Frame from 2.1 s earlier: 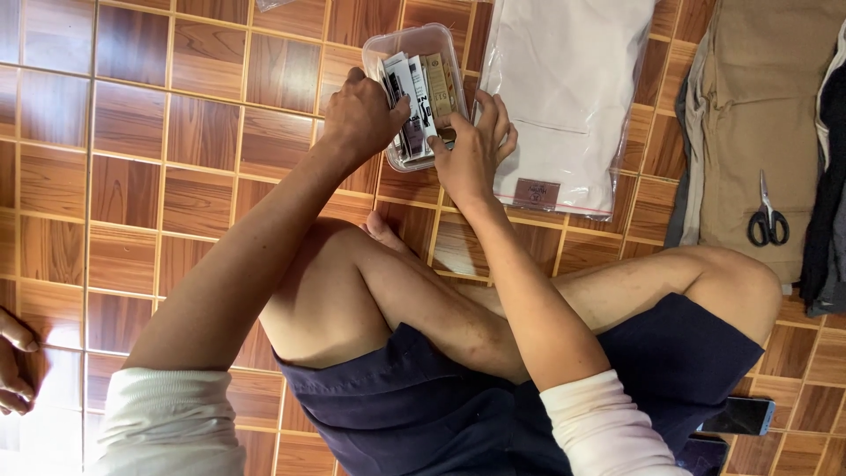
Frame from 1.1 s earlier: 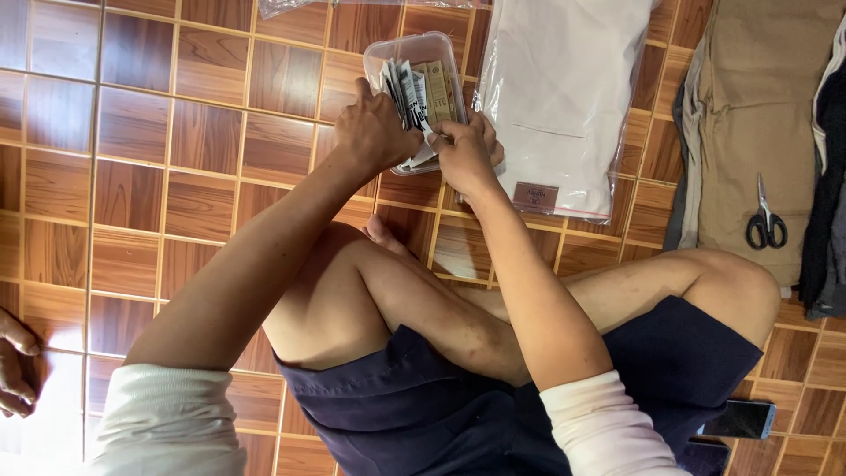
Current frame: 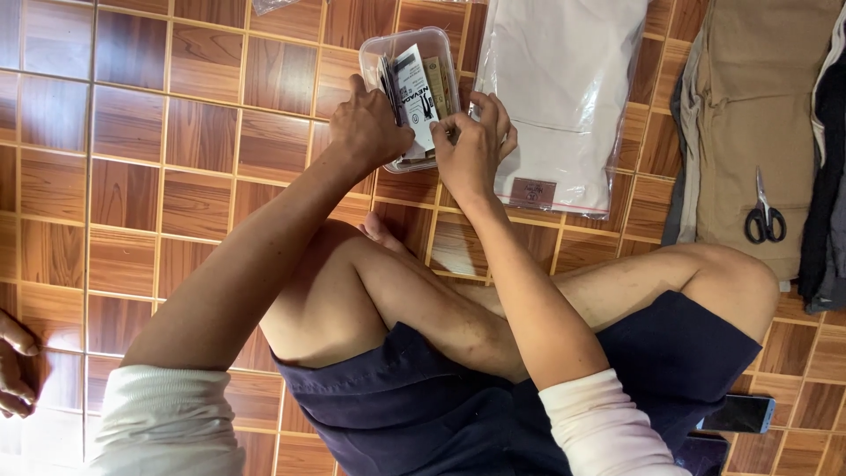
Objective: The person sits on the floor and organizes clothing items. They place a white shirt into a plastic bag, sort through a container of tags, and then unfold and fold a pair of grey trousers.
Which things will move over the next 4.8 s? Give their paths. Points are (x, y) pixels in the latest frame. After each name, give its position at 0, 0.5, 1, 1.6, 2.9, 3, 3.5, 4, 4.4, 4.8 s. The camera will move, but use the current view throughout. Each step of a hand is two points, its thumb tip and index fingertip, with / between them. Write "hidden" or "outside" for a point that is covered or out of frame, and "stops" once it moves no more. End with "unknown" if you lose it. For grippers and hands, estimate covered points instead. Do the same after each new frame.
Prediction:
white Nevada clothing tag: (416, 95) (480, 61) (417, 107) hidden hidden hidden hidden hidden hidden hidden
bunch of black star-logo tags: hidden hidden hidden (416, 111) (425, 90) (437, 79) (449, 77) (409, 112) hidden hidden
left hand: (406, 133)/(377, 111) (405, 133)/(381, 114) (408, 126)/(380, 114) (387, 128)/(392, 102) (397, 128)/(397, 140) (397, 128)/(396, 147) (401, 131)/(410, 134) (407, 108)/(394, 123) (414, 116)/(387, 129) (402, 117)/(380, 118)
right hand: (435, 129)/(441, 132) (498, 92)/(497, 87) (435, 135)/(445, 140) (426, 140)/(441, 129) (431, 122)/(454, 99) (444, 105)/(459, 96) (453, 101)/(483, 62) (410, 142)/(413, 92) (425, 140)/(406, 131) (431, 139)/(434, 114)

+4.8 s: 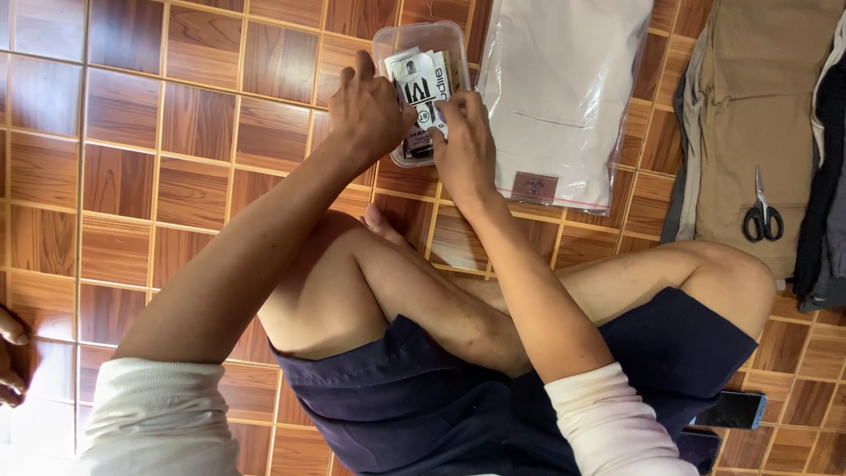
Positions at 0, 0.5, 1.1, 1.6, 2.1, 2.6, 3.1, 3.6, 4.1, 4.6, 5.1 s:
left hand: (406, 107)/(384, 107) (406, 113)/(390, 97) (403, 101)/(384, 93) (410, 70)/(386, 89) (414, 80)/(387, 94) (412, 82)/(387, 97) (414, 87)/(390, 101) (419, 85)/(389, 101) (408, 92)/(380, 92) (414, 97)/(386, 109) (414, 95)/(382, 102)
right hand: (435, 129)/(439, 104) (422, 136)/(443, 98) (442, 114)/(444, 101) (436, 117)/(447, 100) (407, 123)/(416, 120) (428, 133)/(424, 106) (451, 116)/(455, 91) (424, 139)/(420, 117) (462, 136)/(446, 113) (437, 137)/(439, 119) (438, 134)/(451, 113)

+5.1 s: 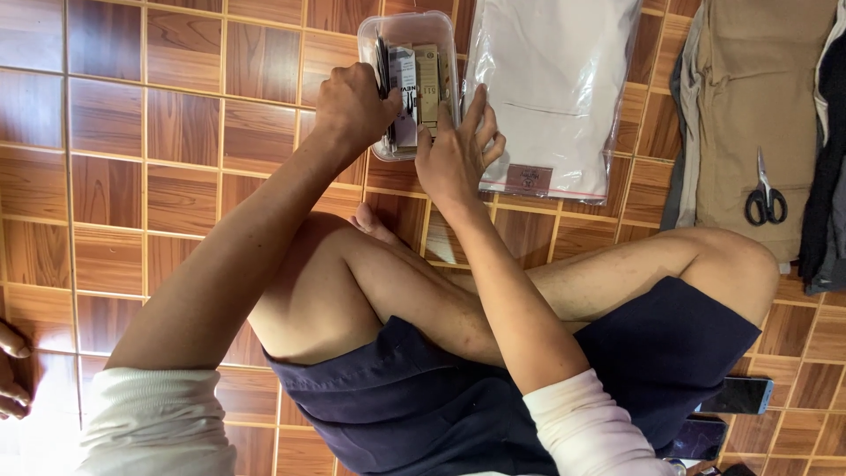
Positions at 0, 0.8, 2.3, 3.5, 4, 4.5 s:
left hand: (398, 92)/(367, 101) (399, 94)/(364, 99) (401, 78)/(365, 111) (397, 71)/(367, 95) (373, 108)/(389, 101) (376, 107)/(391, 89)
right hand: (425, 131)/(437, 109) (434, 129)/(416, 108) (421, 120)/(417, 100) (402, 116)/(407, 90) (424, 119)/(421, 100) (418, 136)/(428, 117)

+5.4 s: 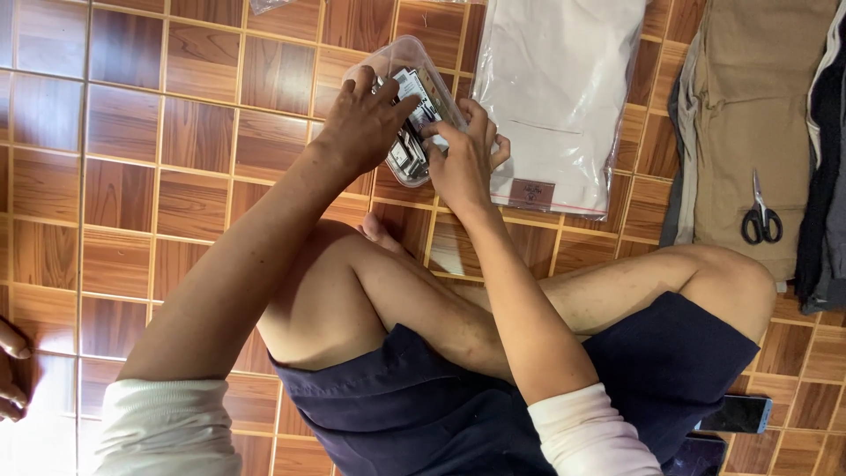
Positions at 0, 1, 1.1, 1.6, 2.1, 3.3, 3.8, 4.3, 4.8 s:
clear plastic container of tags: (410, 111) (411, 117) (410, 117) (412, 122) (409, 126) (408, 130) stops
left hand: (387, 122)/(409, 101) (396, 128)/(396, 119) (394, 126)/(396, 121) (391, 128)/(397, 130) (379, 128)/(404, 110) (379, 132)/(390, 128) (373, 130)/(385, 133) (374, 131)/(386, 134) (385, 133)/(391, 137)
right hand: (431, 149)/(422, 139) (432, 150)/(437, 131) (431, 148)/(433, 136) (433, 154)/(439, 129) (430, 157)/(429, 142) (453, 151)/(446, 145) (428, 163)/(418, 152) (435, 157)/(438, 149) (447, 142)/(444, 139)

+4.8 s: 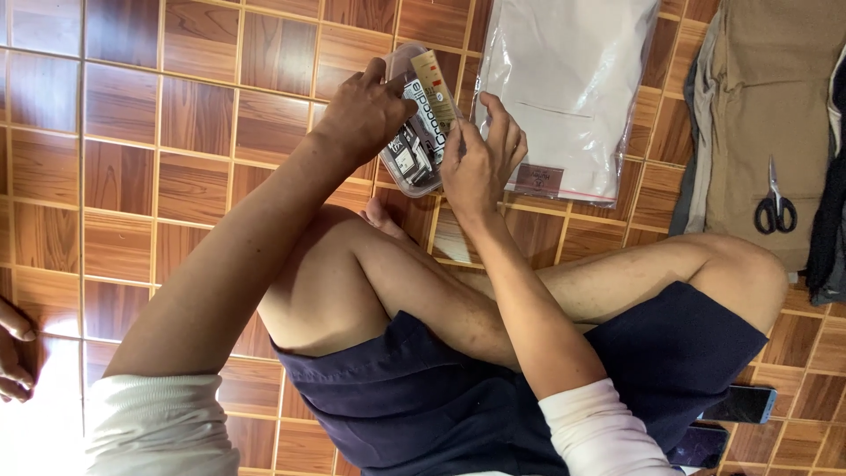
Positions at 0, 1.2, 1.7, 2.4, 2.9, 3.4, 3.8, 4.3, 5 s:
clear plastic container of tags: (412, 118) (410, 118) (506, 96) (582, 153) stops
bunch of black star-logo tags: hidden (423, 111) (531, 74) (665, 116) (561, 77) (578, 85) (575, 84) (619, 132) (649, 135)
white HAM 15 clothing tag: hidden hidden hidden (585, 150) (564, 142) (620, 140) (644, 129) (616, 180) hidden
left hand: (392, 116)/(398, 119) (350, 87)/(334, 39) (468, 89)/(466, 83) (580, 105)/(570, 87) (572, 62)/(572, 44) (580, 73)/(575, 62) (571, 75)/(579, 65) (611, 150)/(603, 105) (607, 134)/(603, 112)
right hand: (456, 125)/(453, 121) (440, 137)/(453, 135) (537, 107)/(547, 117) (654, 145)/(672, 155) (548, 163)/(591, 156) (630, 145)/(633, 143) (653, 134)/(658, 137) (636, 142)/(636, 128) (659, 133)/(666, 121)

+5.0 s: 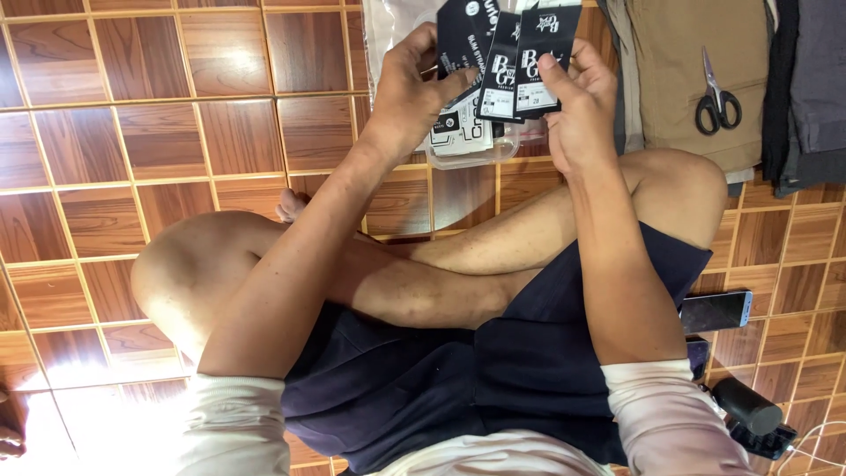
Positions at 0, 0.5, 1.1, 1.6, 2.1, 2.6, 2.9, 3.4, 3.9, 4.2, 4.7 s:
clear plastic container of tags: (472, 106) (472, 106) (514, 67) outside hidden hidden hidden hidden hidden hidden hidden
bunch of black star-logo tags: (531, 63) (537, 63) (493, 87) outside hidden hidden hidden hidden hidden hidden hidden
black Hurley clothing tag: (465, 42) (451, 29) (426, 41) (450, 63) (469, 80) (478, 75) (486, 209) (438, 145) (463, 134) (463, 120) (457, 58)
plastic bag with white garment: (443, 33) (443, 33) (443, 33) (443, 33) (443, 33) (443, 33) (469, 26) (467, 29) (460, 21) (458, 7) (455, 10)
left hand: (481, 73)/(468, 50) (431, 44)/(438, 31) (409, 57)/(417, 62) (423, 99)/(411, 86) (394, 89)/(400, 67) (426, 155)/(434, 122) (430, 133)/(424, 127) (432, 150)/(426, 146) (433, 133)/(427, 132) (435, 135)/(426, 135) (410, 183)/(377, 121)
right hand: (540, 59)/(546, 43) (548, 58)/(558, 39) (557, 92)/(545, 90) outside outside (496, 79)/(511, 61) (505, 195)/(499, 180) (472, 165)/(474, 144) (445, 160)/(435, 162) (452, 150)/(450, 152) (490, 190)/(492, 185)

